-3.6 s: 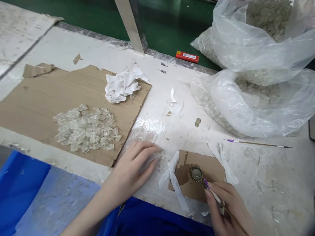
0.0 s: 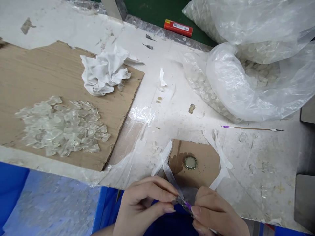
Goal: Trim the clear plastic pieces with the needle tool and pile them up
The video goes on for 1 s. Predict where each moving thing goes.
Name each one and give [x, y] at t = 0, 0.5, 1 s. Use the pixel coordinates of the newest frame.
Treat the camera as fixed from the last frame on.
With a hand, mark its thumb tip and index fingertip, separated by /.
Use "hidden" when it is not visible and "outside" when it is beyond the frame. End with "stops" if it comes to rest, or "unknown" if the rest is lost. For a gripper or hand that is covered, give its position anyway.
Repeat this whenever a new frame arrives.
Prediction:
needle tool with purple tip and wooden handle: [201, 220] [216, 216] [231, 213]
left hand: [177, 204]/[177, 203] [179, 209]/[172, 193] [179, 202]/[175, 196]

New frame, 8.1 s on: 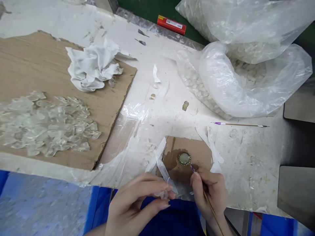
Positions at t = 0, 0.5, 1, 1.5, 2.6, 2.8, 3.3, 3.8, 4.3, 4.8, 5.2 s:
needle tool with purple tip and wooden handle: [205, 194] [215, 204] [217, 195] [218, 196] [215, 176] [228, 184] [218, 193] [222, 193] [206, 201] [200, 199] [200, 201]
clear plastic piece: [164, 195] [167, 192] [176, 202] [175, 205] [172, 201] [174, 201] [175, 202] [175, 202] [179, 215] [180, 217] [181, 222]
left hand: [168, 199]/[173, 187] [176, 202]/[176, 182] [189, 219]/[186, 192] [190, 224]/[186, 196] [184, 216]/[178, 192] [186, 215]/[180, 192] [188, 221]/[182, 193] [186, 220]/[182, 192] outside/[184, 202] [189, 235]/[199, 201] outside/[200, 210]
right hand: [191, 173]/[192, 189] [206, 190]/[200, 195] [218, 188]/[208, 203] [216, 187]/[207, 207] [195, 160]/[197, 174] [212, 166]/[210, 185] [209, 179]/[204, 199] [233, 192]/[217, 194] [190, 230]/[182, 228] [186, 224]/[185, 227] [186, 232]/[186, 234]

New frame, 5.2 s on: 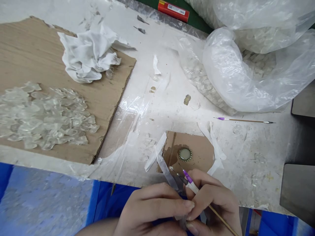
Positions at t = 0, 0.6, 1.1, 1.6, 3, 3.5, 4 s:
needle tool with purple tip and wooden handle: [203, 199] [203, 199] [201, 198] [202, 196] [220, 178] [217, 177] [216, 177]
clear plastic piece: [182, 220] hidden hidden [182, 217] hidden hidden [98, 97]
left hand: outside/[202, 209] outside/[204, 207] [201, 232]/[210, 201] [183, 232]/[200, 203] unknown
right hand: [187, 231]/[187, 232] [187, 228]/[189, 234] [185, 227]/[191, 227] [187, 225]/[188, 223] [245, 194]/[213, 162] [219, 182]/[204, 162] [200, 166]/[195, 159]

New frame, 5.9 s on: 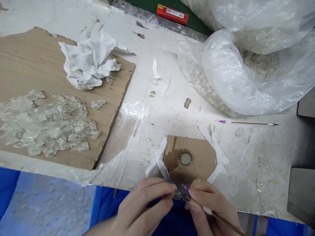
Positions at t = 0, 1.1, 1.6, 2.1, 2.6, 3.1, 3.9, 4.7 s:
needle tool with purple tip and wooden handle: [212, 212] [220, 194] [217, 216] [213, 230] [221, 195] [218, 218] [219, 199] [218, 215]
clear plastic piece: [175, 194] [168, 194] [172, 198] [175, 196] [172, 194] [175, 197] stops
left hand: [167, 200]/[172, 206] [173, 194]/[174, 192] [181, 200]/[180, 200] [180, 198]/[178, 199] [176, 193]/[175, 191] [183, 198]/[179, 195] [183, 197]/[182, 193] [182, 198]/[178, 203]
right hand: [192, 198]/[185, 196] [200, 180]/[196, 176] [201, 209]/[190, 202] [194, 218]/[191, 216] [203, 180]/[199, 176] [202, 210]/[192, 205] [200, 182]/[196, 177] [199, 204]/[190, 201]

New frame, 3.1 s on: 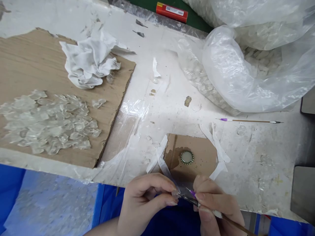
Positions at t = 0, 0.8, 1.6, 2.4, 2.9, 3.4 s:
needle tool with purple tip and wooden handle: [220, 215] [220, 197] [219, 213] [216, 215] [215, 188] [225, 210]
left hand: [183, 196]/[180, 192] [183, 194]/[182, 190] [183, 196]/[179, 200] [182, 191]/[177, 199] [185, 198]/[181, 195] [180, 196]/[180, 191]
right hand: [203, 207]/[193, 202] [201, 180]/[197, 175] [200, 202]/[191, 198] [197, 203]/[188, 200] [198, 175]/[192, 170] [210, 203]/[199, 198]

